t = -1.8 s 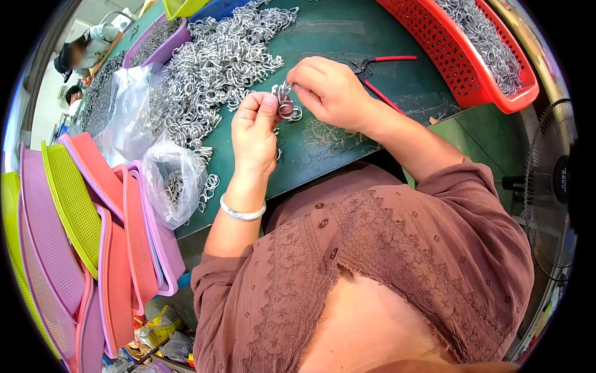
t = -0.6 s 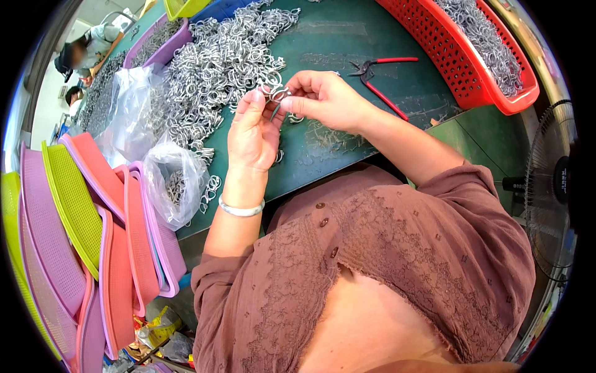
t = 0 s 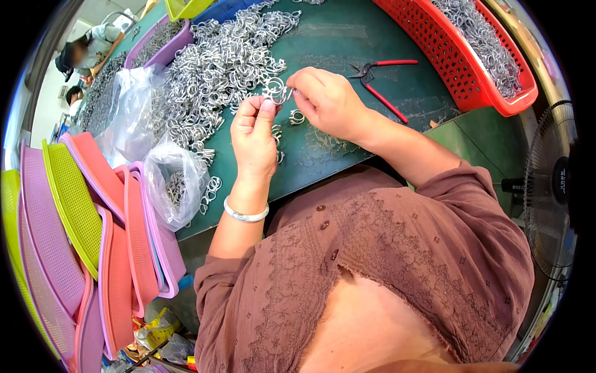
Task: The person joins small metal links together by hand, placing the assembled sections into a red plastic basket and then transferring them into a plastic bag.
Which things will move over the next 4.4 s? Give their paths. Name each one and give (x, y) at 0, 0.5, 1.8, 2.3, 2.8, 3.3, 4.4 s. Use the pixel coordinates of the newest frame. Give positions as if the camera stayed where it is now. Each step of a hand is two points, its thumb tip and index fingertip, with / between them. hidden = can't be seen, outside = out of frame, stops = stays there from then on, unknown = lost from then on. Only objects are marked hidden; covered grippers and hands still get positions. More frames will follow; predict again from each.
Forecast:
left hand: (268, 101)/(273, 102) (262, 97)/(271, 99) (255, 100)/(261, 106) (256, 99)/(261, 100) (262, 105)/(262, 105) (264, 104)/(264, 103) (262, 99)/(256, 98)
right hand: (298, 92)/(294, 84) (296, 91)/(293, 83) (298, 96)/(287, 92) (297, 99)/(288, 94) (284, 92)/(284, 96) (284, 87)/(286, 85) (277, 79)/(280, 77)

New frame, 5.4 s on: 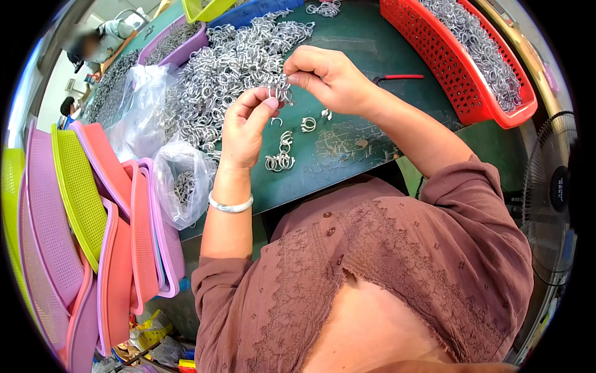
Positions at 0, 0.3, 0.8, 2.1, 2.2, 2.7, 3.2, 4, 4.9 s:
left hand: (270, 99)/(276, 93) (268, 99)/(272, 93) (275, 103)/(276, 105) (278, 102)/(280, 97) (277, 103)/(277, 101) (287, 110)/(280, 95) (279, 107)/(261, 90) (270, 96)/(272, 94) (280, 93)/(275, 92)
right hand: (292, 79)/(292, 74) (292, 80)/(292, 75) (292, 83)/(293, 81) (291, 84)/(291, 80) (289, 85)/(290, 82) (280, 84)/(285, 90) (284, 84)/(288, 91) (283, 104)/(280, 84) (296, 97)/(297, 89)

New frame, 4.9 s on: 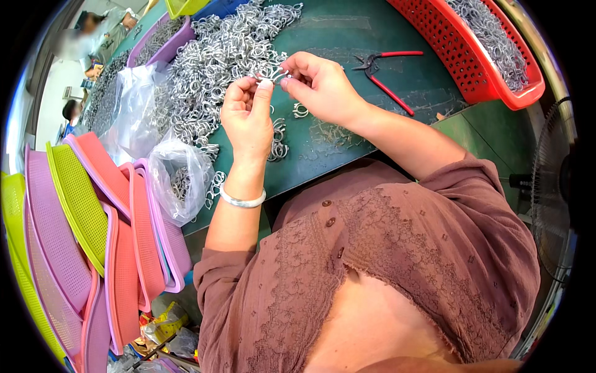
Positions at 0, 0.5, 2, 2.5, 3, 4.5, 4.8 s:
cluster of silver metal rings: (270, 76) (267, 75) (279, 84) (273, 81) (271, 84) (277, 78) (274, 68)
left hand: (266, 81)/(261, 80) (266, 81)/(258, 78) (267, 86)/(268, 82) (263, 83)/(266, 81) (264, 87)/(265, 84) (270, 75)/(273, 76) (266, 67)/(268, 69)
right hand: (284, 83)/(285, 74) (286, 75)/(281, 64) (287, 80)/(285, 74) (280, 76)/(281, 74) (281, 76)/(276, 72) (292, 80)/(291, 77) (287, 66)/(287, 63)

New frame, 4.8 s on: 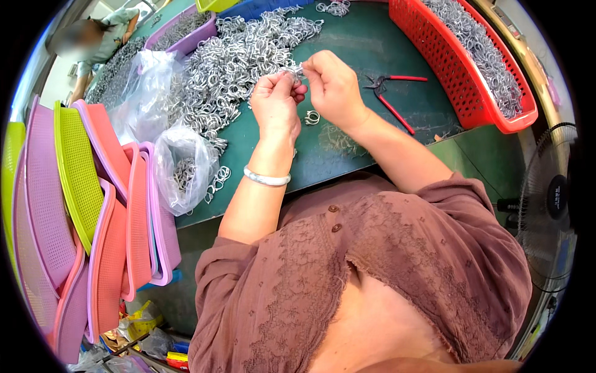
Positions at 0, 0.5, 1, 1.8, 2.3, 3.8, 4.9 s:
cluster of silver metal rings: (295, 74) (289, 75) (285, 76) (270, 90) (288, 92) (282, 97) (274, 84)
small silver link: hidden hidden hidden hidden hidden (302, 84) (292, 72)
left hand: (287, 73)/(288, 75) (278, 68)/(278, 67) (278, 72)/(278, 69) (265, 88)/(267, 82) (282, 92)/(285, 90) (280, 94)/(283, 90) (272, 82)/(275, 79)
right hand: (309, 74)/(310, 71) (298, 85)/(303, 73) (295, 90)/(299, 88) (325, 79)/(325, 75) (297, 82)/(289, 81) (309, 81)/(304, 76) (300, 71)/(296, 65)

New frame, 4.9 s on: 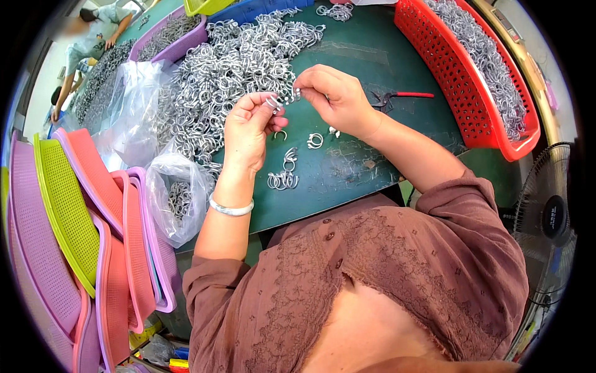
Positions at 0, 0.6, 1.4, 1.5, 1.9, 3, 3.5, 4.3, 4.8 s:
cluster of silver metal rings: (274, 104) (273, 109) (255, 104) (260, 102) (273, 111) (276, 119) (291, 135) (291, 132) (282, 131)
silver double-band ring: (315, 141) (315, 141) (315, 141) (315, 141) (315, 141) (314, 137) (303, 116) (301, 117) hidden
small silver link: (295, 93) (256, 73) hidden hidden hidden hidden hidden hidden hidden
left hand: (271, 101)/(274, 97) (268, 108)/(271, 103) (254, 104)/(259, 100) (258, 104)/(263, 101) (269, 110)/(274, 109) (277, 126)/(285, 105) (291, 124)/(301, 118) (291, 118)/(304, 120) (275, 115)/(289, 116)
right hand: (303, 91)/(300, 85) (261, 69)/(255, 65) (228, 59)/(220, 59) (260, 86)/(247, 84) (284, 112)/(270, 103) (322, 139)/(314, 126) (313, 121)/(304, 106) (310, 122)/(301, 106) (335, 104)/(333, 89)

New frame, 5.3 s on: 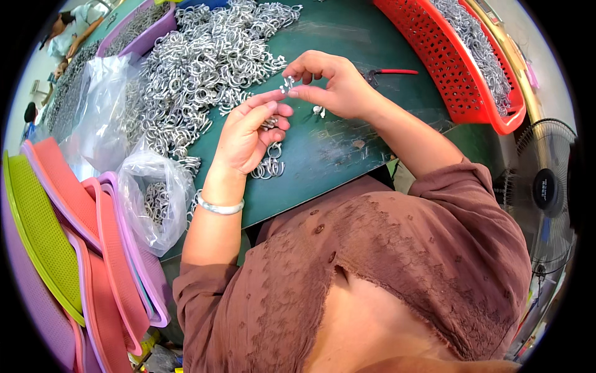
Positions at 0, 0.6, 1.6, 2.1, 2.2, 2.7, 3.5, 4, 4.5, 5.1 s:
cluster of silver metal rings: (269, 122) (271, 123) (256, 121) (258, 124) (266, 127) (247, 144) (207, 181) (174, 163) (259, 115) (323, 121)
small silver ring piece with ornament: (319, 111) hidden (317, 100) (334, 72) (338, 66) (364, 69) hidden hidden hidden hidden
plain silver ring: (337, 83) (337, 83) (337, 83) (337, 83) (337, 83) (336, 83) (192, 154) hidden hidden hidden
left hand: (271, 103)/(283, 96) (274, 103)/(285, 99) (258, 102)/(267, 96) (262, 99)/(269, 98) (280, 101)/(283, 98) (340, 94)/(332, 79) (202, 153)/(206, 141) (186, 158)/(178, 145) (272, 111)/(271, 99) (333, 84)/(336, 93)
right hand: (296, 92)/(290, 75) (288, 98)/(280, 82) (322, 97)/(320, 91) (340, 75)/(339, 74) (344, 74)/(344, 72) (367, 80)/(367, 75) (188, 99)/(192, 94) (123, 112)/(117, 112) (283, 115)/(265, 105) (338, 90)/(332, 80)

